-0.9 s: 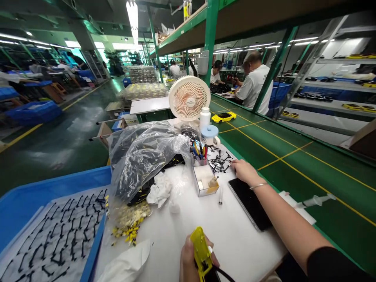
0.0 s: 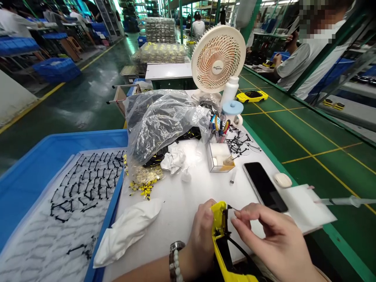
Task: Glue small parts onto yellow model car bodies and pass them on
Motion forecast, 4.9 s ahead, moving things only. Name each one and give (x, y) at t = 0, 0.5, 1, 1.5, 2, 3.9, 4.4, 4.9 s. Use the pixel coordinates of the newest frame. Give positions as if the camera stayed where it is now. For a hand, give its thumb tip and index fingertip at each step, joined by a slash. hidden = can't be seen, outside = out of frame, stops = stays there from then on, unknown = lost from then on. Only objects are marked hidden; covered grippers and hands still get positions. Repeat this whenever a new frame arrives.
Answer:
yellow model car body: (231, 259) (232, 263) (235, 264) (220, 249) (216, 242) (239, 256) (242, 261) (246, 261)
small clear window piece with black trim: (233, 215) (232, 216) (234, 217) (227, 217) (227, 219) (249, 233) (250, 247) hidden
left hand: (209, 206)/(225, 222) (210, 206)/(228, 226) (223, 223)/(224, 225) (215, 225)/(214, 228) (212, 223)/(212, 226) (233, 274)/(242, 226) (234, 281)/(249, 234) (242, 259)/(247, 239)
right hand: (237, 218)/(244, 226) (236, 219)/(242, 231) (239, 222)/(246, 235) (232, 222)/(238, 234) (181, 146)/(184, 151) unknown

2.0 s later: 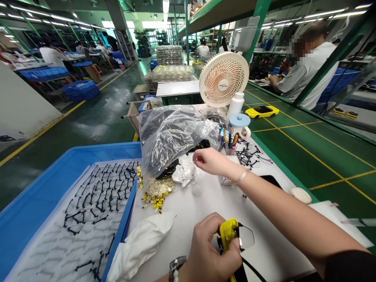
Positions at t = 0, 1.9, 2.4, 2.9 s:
yellow model car body: (236, 262) (263, 279) outside outside
small clear window piece with black trim: (246, 237) (272, 253) (275, 269) hidden
left hand: (230, 241)/(229, 244) outside/(263, 244) outside/(272, 254) outside/(270, 260)

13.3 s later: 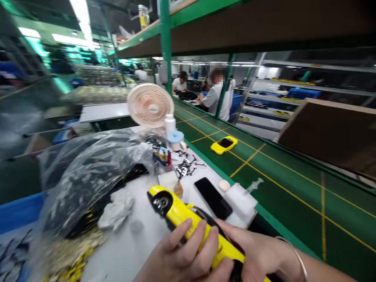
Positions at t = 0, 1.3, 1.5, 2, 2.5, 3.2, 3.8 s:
yellow model car body: (197, 229) (191, 179) (192, 180) (188, 182) (188, 183) (189, 182) (186, 186)
left hand: (209, 257)/(225, 267) (206, 248)/(208, 248) (195, 239)/(193, 230) (202, 247)/(205, 242) (198, 240)/(192, 229) (195, 238)/(194, 232) (193, 237)/(196, 236)
right hand: outside/(195, 239) (205, 210)/(217, 178) (202, 212)/(217, 178) (203, 212)/(215, 182) (200, 216)/(213, 182) (200, 214)/(213, 180) (199, 216)/(211, 184)

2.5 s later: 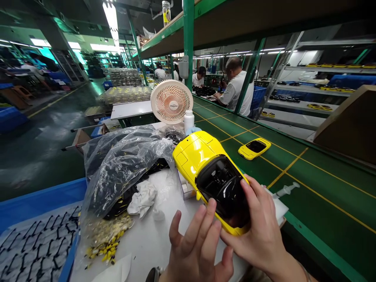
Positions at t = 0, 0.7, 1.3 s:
left hand: (225, 240)/(219, 228) (222, 238)/(221, 232) (219, 236)/(223, 235)

